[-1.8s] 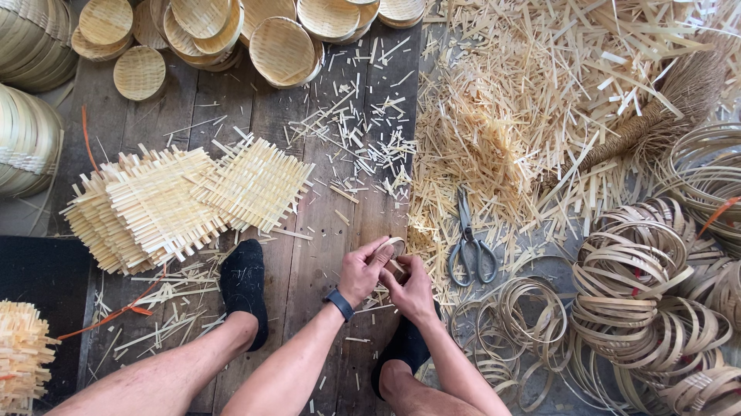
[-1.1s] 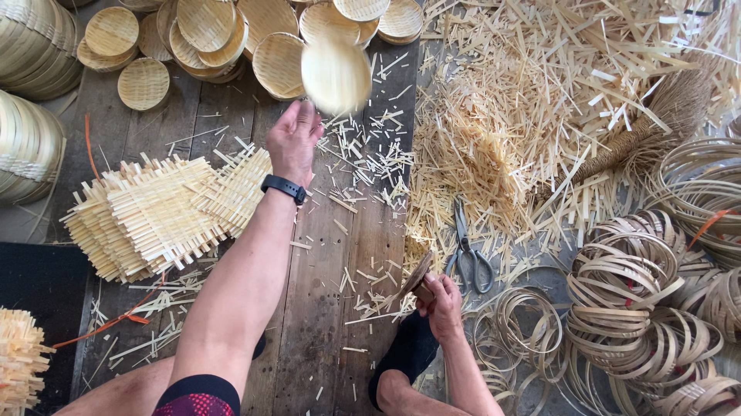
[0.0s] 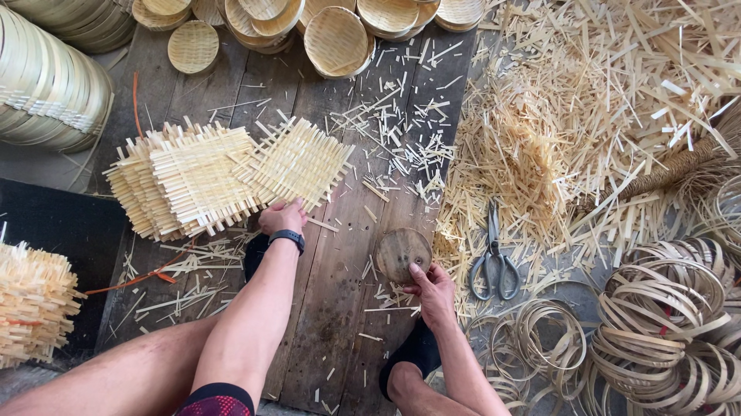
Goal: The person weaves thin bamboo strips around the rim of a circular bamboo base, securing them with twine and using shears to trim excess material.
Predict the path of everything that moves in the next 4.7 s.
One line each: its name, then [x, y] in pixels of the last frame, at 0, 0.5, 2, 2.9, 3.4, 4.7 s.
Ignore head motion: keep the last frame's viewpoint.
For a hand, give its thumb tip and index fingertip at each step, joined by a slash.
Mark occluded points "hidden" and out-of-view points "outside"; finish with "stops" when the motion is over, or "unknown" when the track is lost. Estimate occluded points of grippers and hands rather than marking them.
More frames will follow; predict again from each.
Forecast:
woven bamboo mat: [298, 164] [303, 155] [414, 244] [419, 248] stops
thin bamboo ring: hidden hidden hidden [582, 329] [516, 256] [435, 255]
left hand: [298, 199]/[286, 204] [307, 182]/[302, 192] [375, 241]/[365, 229] [386, 222]/[365, 198] [500, 271]/[506, 270] [406, 211]/[413, 228]
right hand: [414, 265]/[413, 262] [416, 269]/[414, 267] [431, 258]/[433, 252] [571, 357]/[578, 355] [504, 289]/[512, 281] [482, 263]/[463, 258]

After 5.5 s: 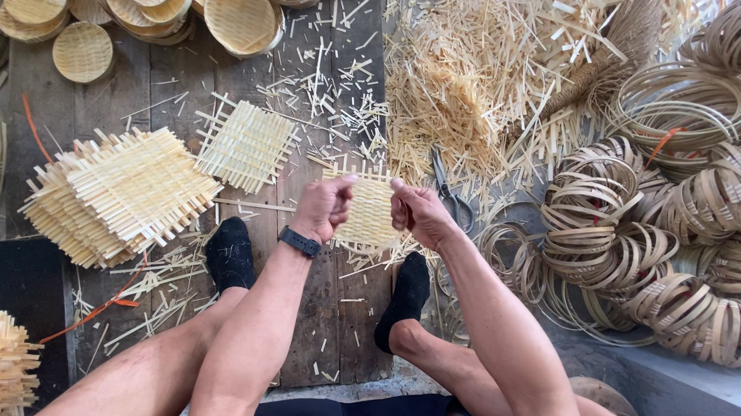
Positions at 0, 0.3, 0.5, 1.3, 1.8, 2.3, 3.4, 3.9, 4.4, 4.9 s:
round wooden mold with block handle: hidden hidden hidden hidden hidden hidden hidden [372, 201] [356, 220] [360, 208]
woven bamboo mat: [366, 210] [366, 210] [361, 202] [362, 199] [364, 198] [359, 197] [358, 208] [367, 194] [370, 232] [369, 228]
thin bamboo ring: [370, 208] [363, 208] [359, 205] [360, 204] [363, 204] [357, 204] [357, 211] [366, 195] [355, 222] [359, 209]
metal shears: [445, 191] [445, 191] [445, 191] [445, 191] [445, 191] [445, 191] [445, 191] [445, 191] [438, 195] [433, 215]
left hand: [351, 176]/[345, 188] [338, 184]/[335, 183] [335, 195]/[332, 189] [334, 197]/[328, 191] [335, 193]/[326, 190] [330, 194]/[324, 190] [362, 178]/[356, 184] [371, 184]/[368, 168] [350, 242]/[350, 229] [358, 218]/[372, 201]
right hand: [394, 186]/[400, 208] [394, 201]/[396, 201] [386, 203]/[391, 201] [389, 202]/[392, 200] [393, 202]/[395, 198] [388, 197]/[393, 199] [384, 191]/[387, 203] [439, 179]/[444, 192] [447, 225]/[458, 217] [429, 235]/[433, 227]

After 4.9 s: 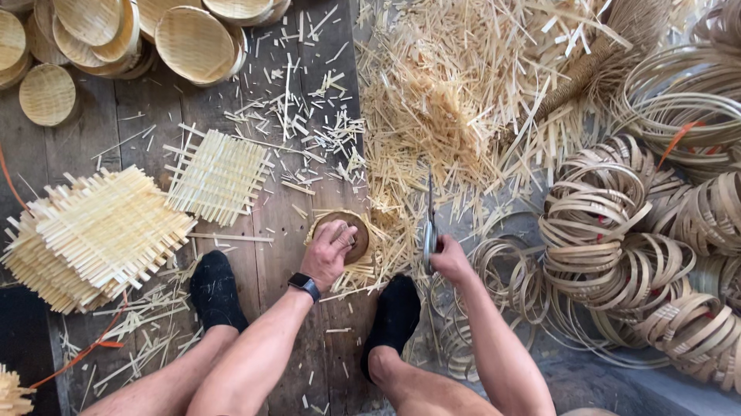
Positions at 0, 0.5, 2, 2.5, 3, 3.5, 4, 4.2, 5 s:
woven bamboo mat: [353, 257] [346, 246] [342, 239] [344, 238] [347, 247] [347, 246] [347, 246] stops
metal shears: [431, 228] [385, 232] [398, 232] [396, 230] [394, 232] [389, 231] [387, 232] [397, 234] [429, 206]
left hand: [342, 247]/[354, 228] [350, 247]/[333, 218] [333, 256]/[345, 232] [354, 258]/[354, 232] [333, 255]/[351, 235] [353, 255]/[361, 238] [338, 255]/[356, 235] [335, 259]/[354, 241] [321, 241]/[310, 235]
right hand: [424, 254]/[429, 244] [396, 250]/[417, 232] [418, 238]/[427, 230] [412, 239]/[426, 226] [406, 246]/[424, 230] [403, 248]/[419, 224] [409, 245]/[420, 226] [423, 238]/[429, 232] [400, 238]/[415, 222]

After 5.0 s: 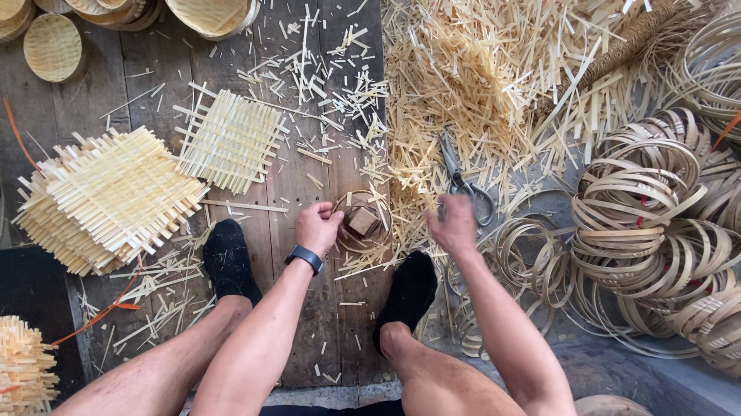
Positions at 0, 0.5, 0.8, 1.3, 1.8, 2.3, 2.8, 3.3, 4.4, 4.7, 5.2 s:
round wooden mold with block handle: [362, 221] [373, 221] [372, 221] [370, 220] [375, 221] [376, 217] [374, 218] [375, 218] [393, 217] [387, 242] [372, 247]
woven bamboo mat: [364, 224] [373, 226] [372, 226] [368, 224] [374, 225] [375, 220] [373, 220] [373, 222] [338, 225] [331, 223] [255, 52]
thin bamboo ring: [362, 222] [371, 223] [371, 223] [367, 223] [373, 224] [373, 219] [373, 218] [373, 221] [338, 225] [331, 223] [255, 52]
left hand: [341, 213]/[330, 205] [351, 218]/[345, 213] [349, 217]/[345, 215] [356, 236]/[354, 233] [364, 238]/[356, 234] [352, 212]/[345, 202] [350, 212]/[345, 207] [351, 216]/[348, 205] [302, 205]/[319, 208] [299, 203]/[309, 204] [174, 54]/[211, 44]
right hand: [423, 214]/[440, 198] [397, 214]/[396, 219] [396, 215]/[395, 220] [391, 229]/[391, 233] [395, 231]/[398, 223] [398, 227]/[397, 226] [399, 227]/[400, 225] [400, 222]/[404, 219] [405, 221]/[401, 211] [403, 240]/[395, 238] [384, 244]/[381, 240]

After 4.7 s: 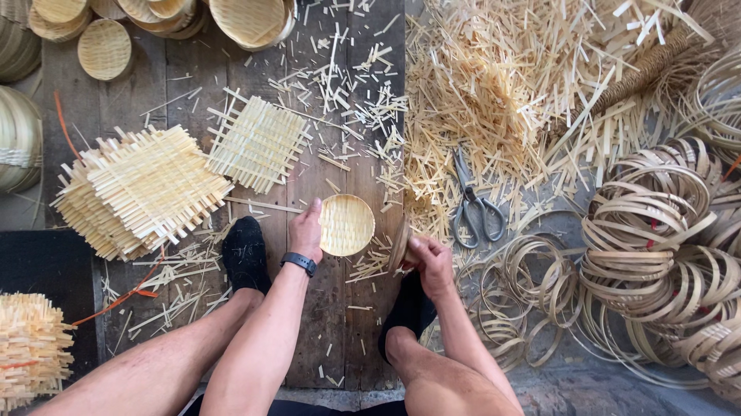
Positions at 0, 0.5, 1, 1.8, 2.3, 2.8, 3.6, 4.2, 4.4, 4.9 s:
round wooden mold with block handle: [399, 245] [385, 249] [366, 230] [364, 220] hidden hidden hidden hidden hidden hidden
woven bamboo mat: [345, 224] [284, 55] outside stops
woven bamboo mat: [259, 142] [259, 142] [259, 142] [261, 134] [364, 217] [360, 216] [358, 215] [364, 211] [372, 224] [372, 224]
thin bamboo ring: [345, 224] [286, 55] outside outside hidden hidden hidden hidden hidden hidden
left hand: [316, 202]/[325, 204] [215, 52]/[248, 45] [359, 209]/[365, 222] [266, 170]/[263, 169] [328, 221]/[315, 213] [337, 228]/[334, 224] [336, 222]/[332, 212] [342, 216]/[320, 200] [332, 196]/[294, 176] [330, 194]/[314, 180]
right hand: [415, 244]/[407, 242] [396, 246]/[394, 243] [398, 226]/[379, 222] [389, 233]/[384, 239] [395, 225]/[396, 224] [394, 216]/[396, 216] [392, 222]/[401, 215] [408, 217]/[416, 209] [478, 233]/[482, 229] [552, 288]/[560, 293]

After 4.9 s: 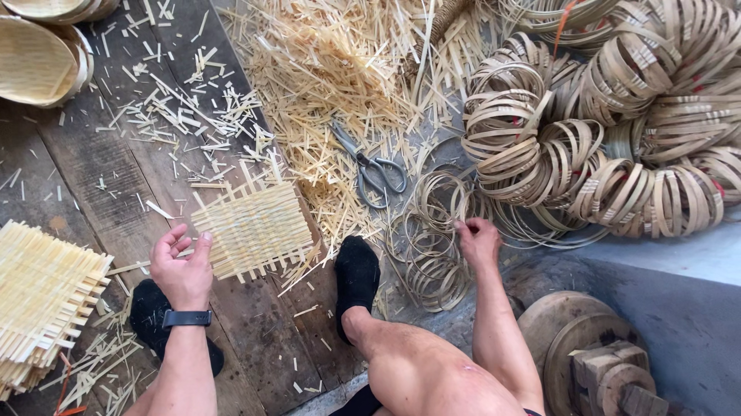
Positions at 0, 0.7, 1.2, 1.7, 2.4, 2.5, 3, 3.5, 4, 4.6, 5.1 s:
thin bamboo ring: [445, 202] [322, 223] [302, 322] [285, 302] [249, 263] [248, 268] [249, 264] [263, 239] [269, 230] stops
left hand: [209, 235]/[185, 229] [289, 247]/[300, 229] [224, 224]/[277, 268] [184, 237]/[229, 277] [194, 228]/[192, 256] [195, 231]/[191, 260] [211, 236]/[206, 252] [226, 234]/[224, 233] [239, 234]/[233, 230] stops
right hand: [456, 222]/[465, 222] [363, 251]/[376, 209] [289, 298]/[266, 300] [225, 268]/[227, 252] [262, 208]/[294, 233] [260, 213]/[294, 232] [265, 219]/[293, 240] [288, 216]/[293, 213] [296, 214]/[300, 206] [294, 218]/[298, 211] [289, 220]/[294, 212]

